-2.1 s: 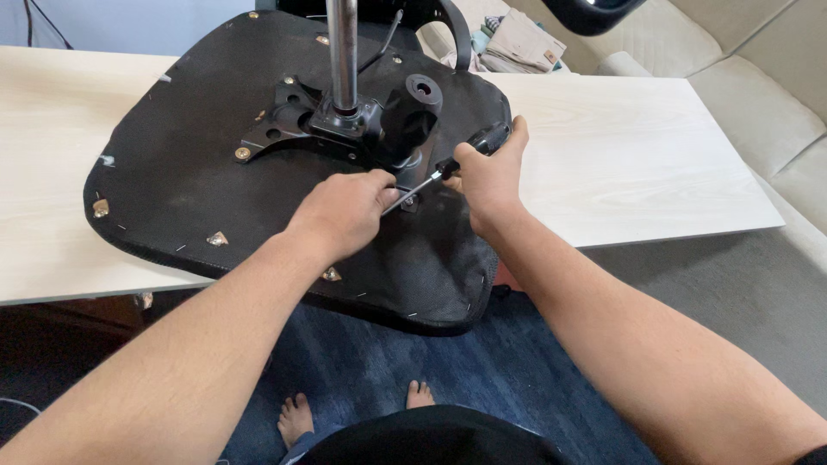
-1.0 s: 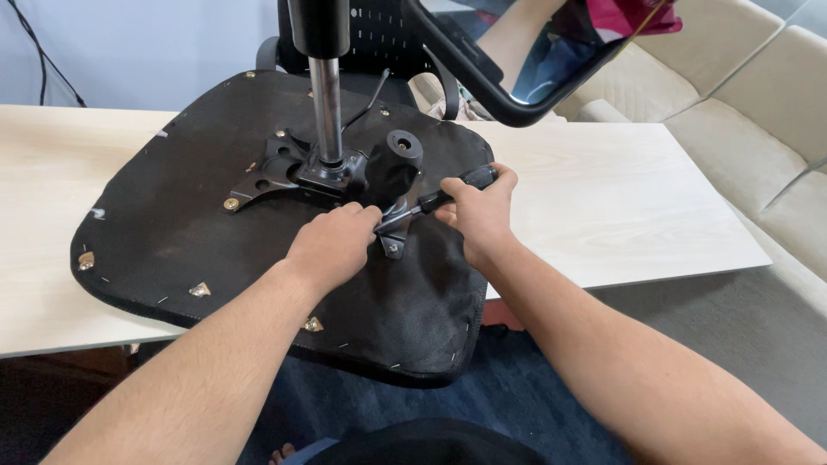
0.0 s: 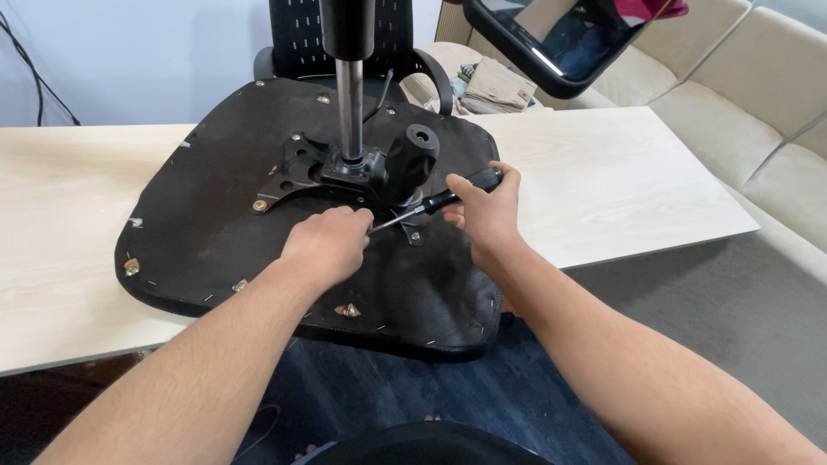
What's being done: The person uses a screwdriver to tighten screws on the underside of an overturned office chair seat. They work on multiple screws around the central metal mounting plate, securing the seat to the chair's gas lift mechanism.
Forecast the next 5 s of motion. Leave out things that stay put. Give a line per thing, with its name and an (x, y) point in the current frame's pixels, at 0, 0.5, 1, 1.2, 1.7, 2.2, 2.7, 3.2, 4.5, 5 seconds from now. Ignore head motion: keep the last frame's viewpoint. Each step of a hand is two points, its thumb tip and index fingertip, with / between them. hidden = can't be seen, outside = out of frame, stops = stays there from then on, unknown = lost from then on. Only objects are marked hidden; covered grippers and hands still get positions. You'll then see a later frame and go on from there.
black-handled screwdriver: (439, 200) (464, 192) (464, 187) (457, 190) (450, 194) (443, 201) (435, 198) (429, 200) (430, 196) (423, 198)
left hand: (362, 241)/(358, 233) (382, 227)/(380, 221) (399, 241)/(405, 231) (407, 242)/(406, 239) (405, 238)/(403, 241) (394, 251)/(397, 247) (395, 245)/(399, 243) (400, 246)/(402, 243) (401, 243)/(405, 243) (409, 244)/(403, 243)
right hand: (452, 179)/(490, 163) (487, 166)/(520, 157) (472, 156)/(508, 116) (461, 164)/(494, 115) (456, 169)/(492, 117) (435, 172)/(471, 145) (432, 172)/(456, 127) (431, 173)/(433, 135) (442, 177)/(435, 137) (423, 167)/(424, 126)

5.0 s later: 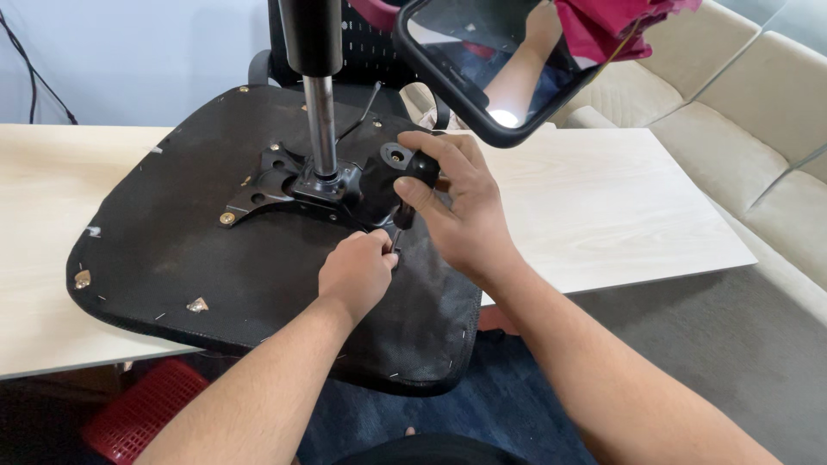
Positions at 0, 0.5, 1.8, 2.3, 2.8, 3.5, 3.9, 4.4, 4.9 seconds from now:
left hand: (394, 257)/(388, 255) (393, 258)/(388, 255) (394, 255)/(387, 252) (395, 255)/(387, 250) (400, 258)/(392, 249) (388, 259)/(396, 253) (402, 237)/(407, 230) (421, 240)/(416, 222) (423, 236)/(420, 222)
right hand: (401, 182)/(403, 140) (405, 175)/(401, 148) (414, 171)/(404, 152) (402, 179)/(401, 161) (404, 173)/(405, 149) (409, 184)/(406, 155) (423, 171)/(408, 151) (424, 177)/(408, 151) (417, 175)/(435, 167)

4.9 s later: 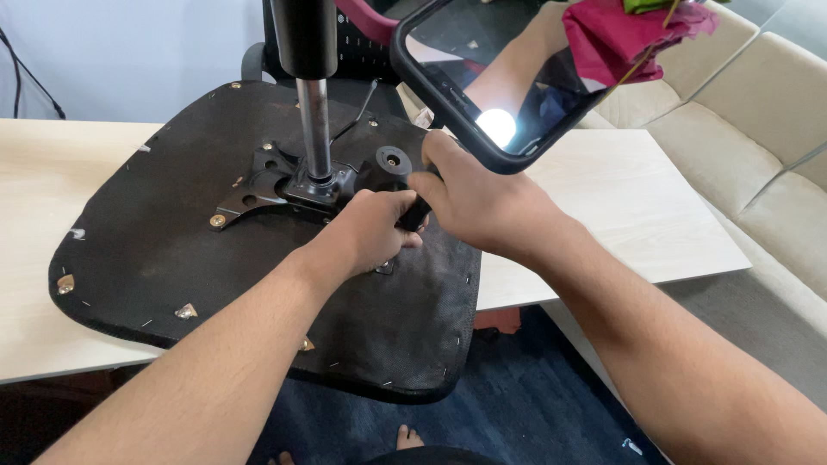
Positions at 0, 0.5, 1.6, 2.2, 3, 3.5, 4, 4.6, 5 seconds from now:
black-handled screwdriver: (413, 216) (413, 224) (405, 235) (415, 224) (398, 224) (402, 214) (406, 217) (411, 209) (414, 204)
left hand: (421, 240)/(418, 226) (425, 243)/(420, 232) (378, 256)/(392, 255) (394, 263)/(390, 259) (402, 263)/(395, 252) (404, 248)/(400, 252) (407, 237)/(405, 227) (424, 230)/(410, 208) (426, 227)/(409, 213)
right hand: (416, 180)/(433, 172) (397, 200)/(415, 179) (406, 232)/(421, 229) (414, 200)/(444, 189) (396, 201)/(395, 197) (398, 190)/(408, 152) (416, 183)/(415, 160) (428, 177)/(422, 152) (432, 165)/(427, 141)

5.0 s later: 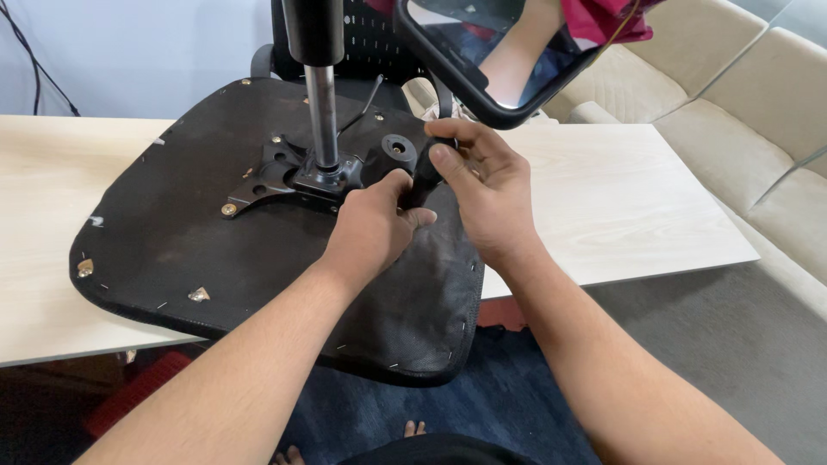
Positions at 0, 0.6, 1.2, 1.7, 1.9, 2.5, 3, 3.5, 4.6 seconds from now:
left hand: (430, 214)/(414, 200) (428, 211)/(422, 194) (432, 221)/(422, 197) (430, 222)/(407, 201) (429, 216)/(417, 193) (424, 211)/(411, 198) (431, 211)/(414, 191) (434, 214)/(420, 186) (427, 205)/(415, 175)
right hand: (437, 149)/(432, 125) (443, 147)/(445, 128) (443, 147)/(441, 135) (437, 150)/(432, 130) (436, 148)/(421, 124) (420, 136)/(412, 116) (416, 134)/(412, 112) (421, 136)/(419, 117) (423, 137)/(416, 116)

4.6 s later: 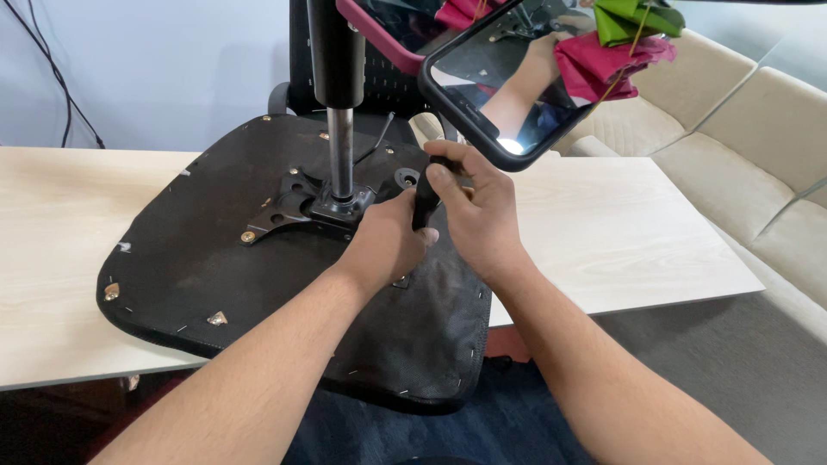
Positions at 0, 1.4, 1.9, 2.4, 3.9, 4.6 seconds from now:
left hand: (436, 231)/(425, 203) (447, 235)/(433, 223) (444, 236)/(426, 221) (443, 236)/(418, 222) (436, 224)/(416, 216) (439, 234)/(418, 228)
right hand: (433, 169)/(427, 150) (450, 169)/(436, 160) (445, 176)/(437, 155) (438, 168)/(431, 152) (435, 162)/(426, 140) (429, 168)/(430, 147)

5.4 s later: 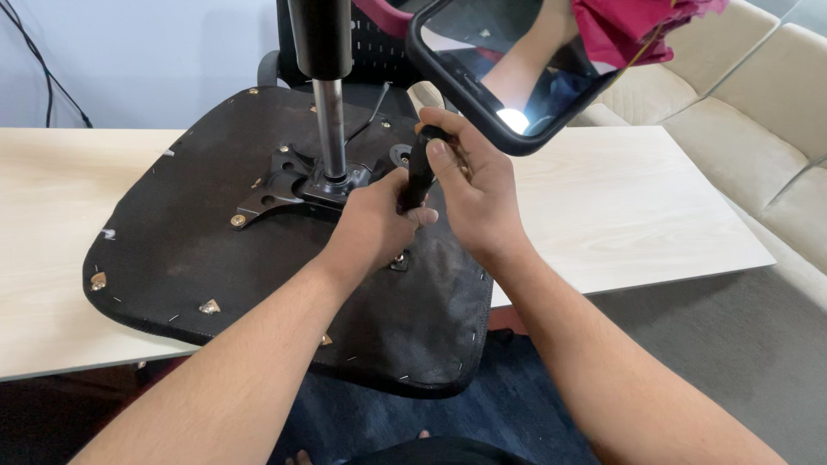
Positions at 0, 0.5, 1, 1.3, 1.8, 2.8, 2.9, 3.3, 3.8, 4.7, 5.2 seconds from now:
left hand: (435, 214)/(418, 206) (431, 220)/(406, 201) (429, 219)/(403, 203) (429, 210)/(416, 200) (441, 206)/(426, 190) (440, 212)/(420, 198) (437, 210)/(421, 198) (439, 214)/(423, 196) (444, 207)/(430, 194) (437, 203)/(427, 189) (441, 212)/(425, 197)
right hand: (432, 141)/(423, 109) (418, 147)/(409, 118) (414, 147)/(406, 125) (431, 132)/(416, 122) (442, 130)/(427, 113) (432, 140)/(418, 124) (442, 134)/(430, 111) (431, 143)/(420, 123) (442, 136)/(430, 116) stops

